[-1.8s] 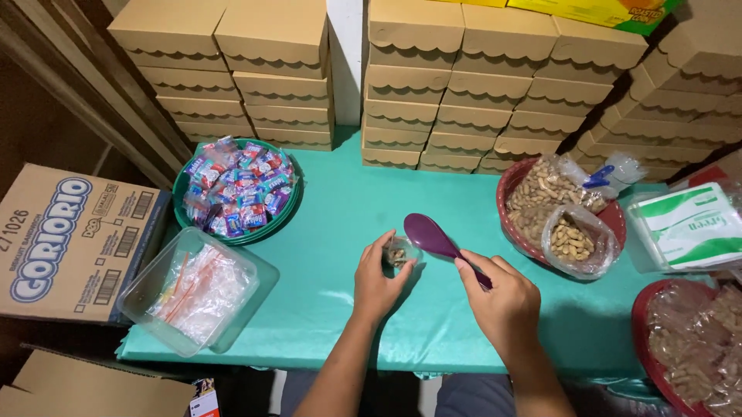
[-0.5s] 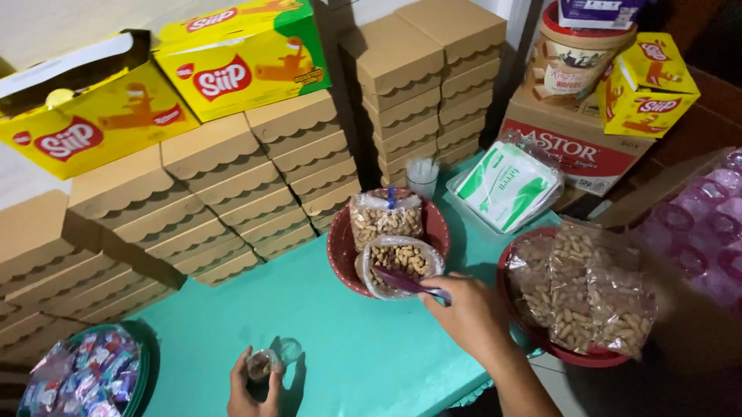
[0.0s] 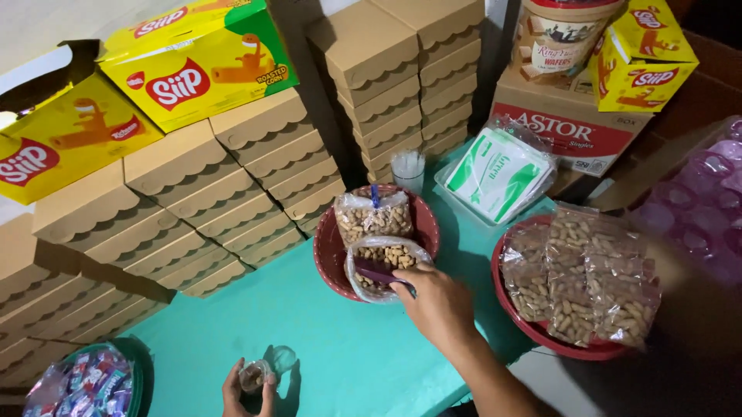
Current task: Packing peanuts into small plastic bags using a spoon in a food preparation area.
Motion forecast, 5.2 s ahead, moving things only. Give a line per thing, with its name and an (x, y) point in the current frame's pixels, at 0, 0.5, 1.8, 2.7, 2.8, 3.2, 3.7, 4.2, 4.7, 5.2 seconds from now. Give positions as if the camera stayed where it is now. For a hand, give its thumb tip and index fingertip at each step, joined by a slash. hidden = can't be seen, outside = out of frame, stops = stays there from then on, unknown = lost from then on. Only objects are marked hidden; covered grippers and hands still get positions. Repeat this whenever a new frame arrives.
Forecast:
purple plastic spoon: (381, 275) (385, 273) (394, 265) (399, 264) (400, 268) (357, 307) (257, 377) (247, 383) (349, 305) (393, 286)
small clear plastic bag of peanuts: (254, 376) (255, 376) (256, 373) (253, 374) (253, 375) (247, 381) (241, 394) (239, 395) (244, 390) (250, 385)
left hand: (273, 373)/(241, 362) (271, 372)/(241, 361) (272, 371)/(242, 359) (269, 372)/(240, 359) (264, 375)/(240, 359) (262, 382)/(234, 365) (259, 396)/(228, 371) (255, 398)/(230, 374) (258, 393)/(233, 373) (264, 385)/(238, 369)
right hand: (395, 286)/(396, 273) (398, 286)/(398, 273) (411, 283)/(410, 268) (418, 284)/(422, 273) (417, 287)/(423, 277) (378, 326)/(380, 312) (278, 385)/(275, 366) (275, 395)/(266, 374) (381, 332)/(377, 315) (418, 306)/(410, 290)

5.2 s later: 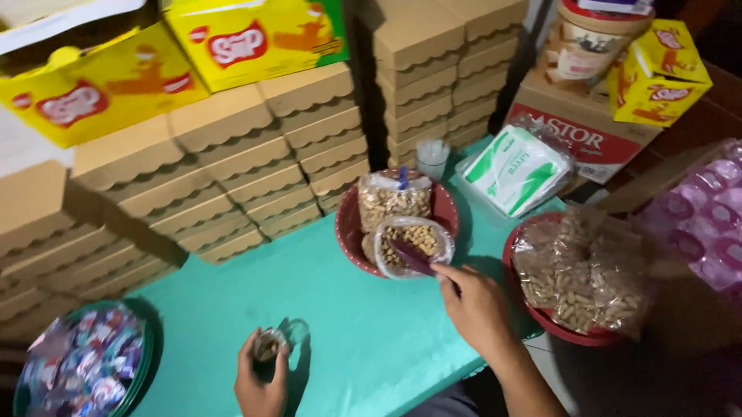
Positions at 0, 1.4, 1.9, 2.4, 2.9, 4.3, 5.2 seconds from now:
purple plastic spoon: (417, 259) (420, 247) (433, 245) (427, 244) (423, 241) (428, 252) (262, 349)
right hand: (442, 279)/(432, 265) (445, 259)/(437, 251) (450, 259)/(449, 249) (442, 261)/(441, 252) (434, 249)/(436, 243) (446, 272)/(449, 269) (286, 361)/(282, 345)

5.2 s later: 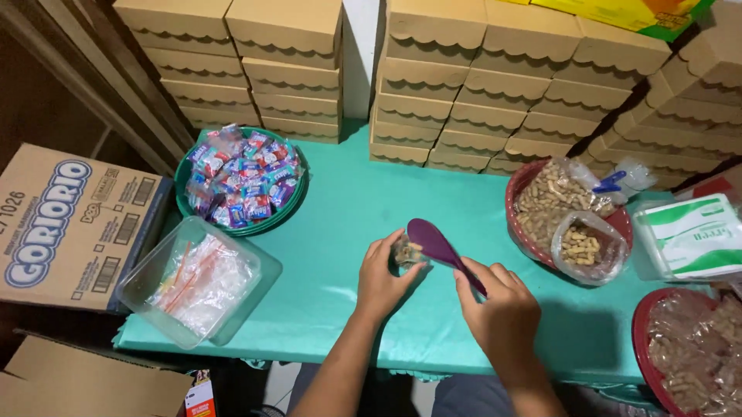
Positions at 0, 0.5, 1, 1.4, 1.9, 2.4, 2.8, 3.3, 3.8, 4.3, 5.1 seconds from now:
purple plastic spoon: (442, 250) (448, 254) (574, 265) (587, 264) (569, 251) (565, 251) (557, 250) (582, 259) (569, 254) (462, 245) (540, 248)
right hand: (459, 272)/(465, 257) (465, 277)/(472, 262) (603, 293)/(611, 284) (624, 288)/(629, 278) (610, 273)/(604, 264) (608, 276)/(600, 268) (598, 272)/(590, 264) (639, 284)/(622, 275) (612, 282)/(603, 276) (483, 272)/(483, 255) (565, 273)/(567, 268)

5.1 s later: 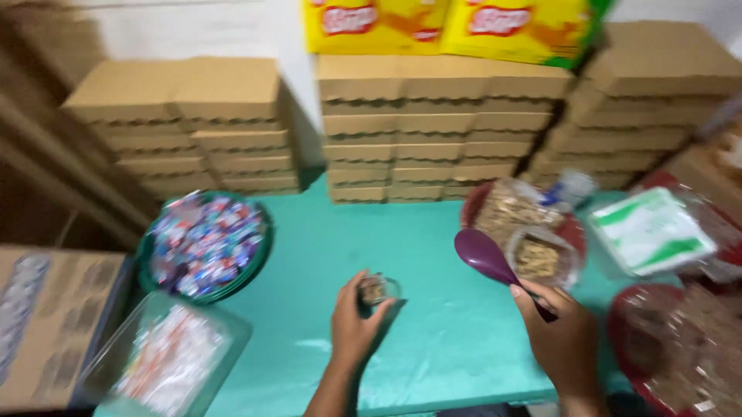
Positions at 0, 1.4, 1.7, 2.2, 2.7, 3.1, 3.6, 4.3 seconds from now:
purple plastic spoon: (499, 268) (553, 263) (555, 256) (559, 276) stops
small clear plastic bag of peanuts: (373, 290) (370, 293) (372, 295) (366, 301) (366, 305) (370, 305) (365, 301) (350, 309)
left hand: (393, 302)/(366, 272) (374, 299)/(360, 276) (380, 299)/(367, 279) (372, 301)/(367, 289) (361, 295)/(358, 292) (361, 301)/(354, 278) (363, 307)/(345, 272) (338, 292)/(342, 286)
right hand: (517, 292)/(520, 285) (591, 275)/(598, 259) (539, 265)/(538, 254) (389, 297)/(389, 275) (369, 312)/(373, 293) (375, 302)/(384, 277) (370, 299)/(377, 279) (350, 304)/(358, 296)

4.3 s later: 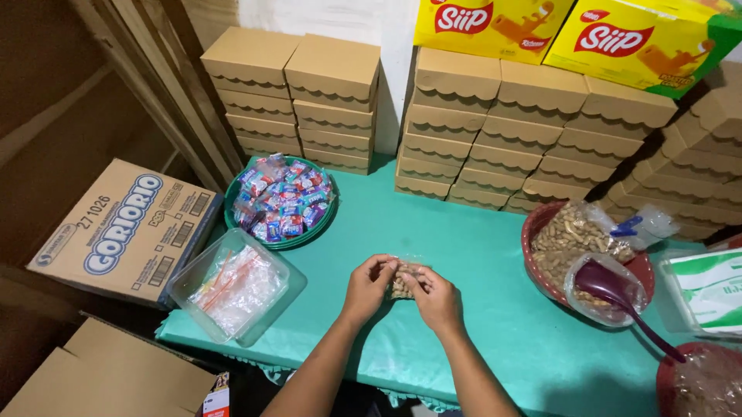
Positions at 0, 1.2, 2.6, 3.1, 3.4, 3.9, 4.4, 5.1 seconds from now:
small clear plastic bag of peanuts: (401, 281) (416, 285) (416, 292) (416, 286) (415, 285) (417, 284) (418, 281) (414, 278)
left hand: (394, 263)/(398, 259) (405, 267)/(409, 268) (406, 267)/(409, 273) (401, 261)/(405, 272) (400, 261)/(404, 271) (397, 259)/(402, 270) (409, 267)/(410, 271) (416, 273)/(408, 261)
right hand: (403, 276)/(410, 272) (422, 269)/(421, 266) (417, 273)/(415, 268) (425, 273)/(425, 269) (426, 272)/(425, 269) (434, 265)/(429, 267) (427, 269)/(437, 269) (427, 267)/(418, 267)

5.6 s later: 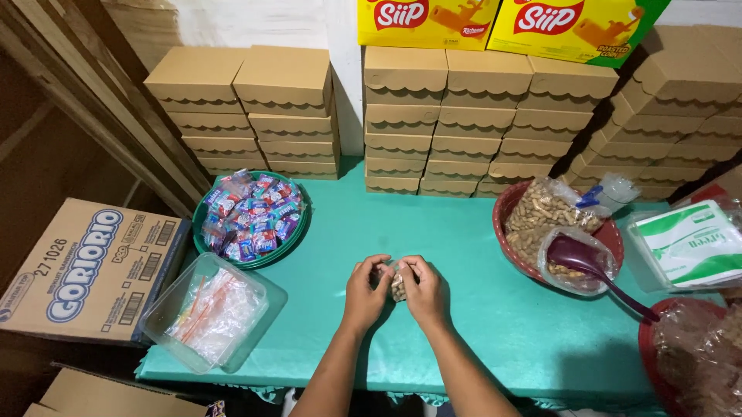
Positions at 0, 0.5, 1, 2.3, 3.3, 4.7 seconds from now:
small clear plastic bag of peanuts: (394, 281) (397, 287) (397, 287) (390, 255) (383, 264) (389, 269)
left hand: (390, 271)/(389, 257) (393, 265)/(398, 268) (390, 270)/(392, 273) (388, 267)/(381, 256) stops

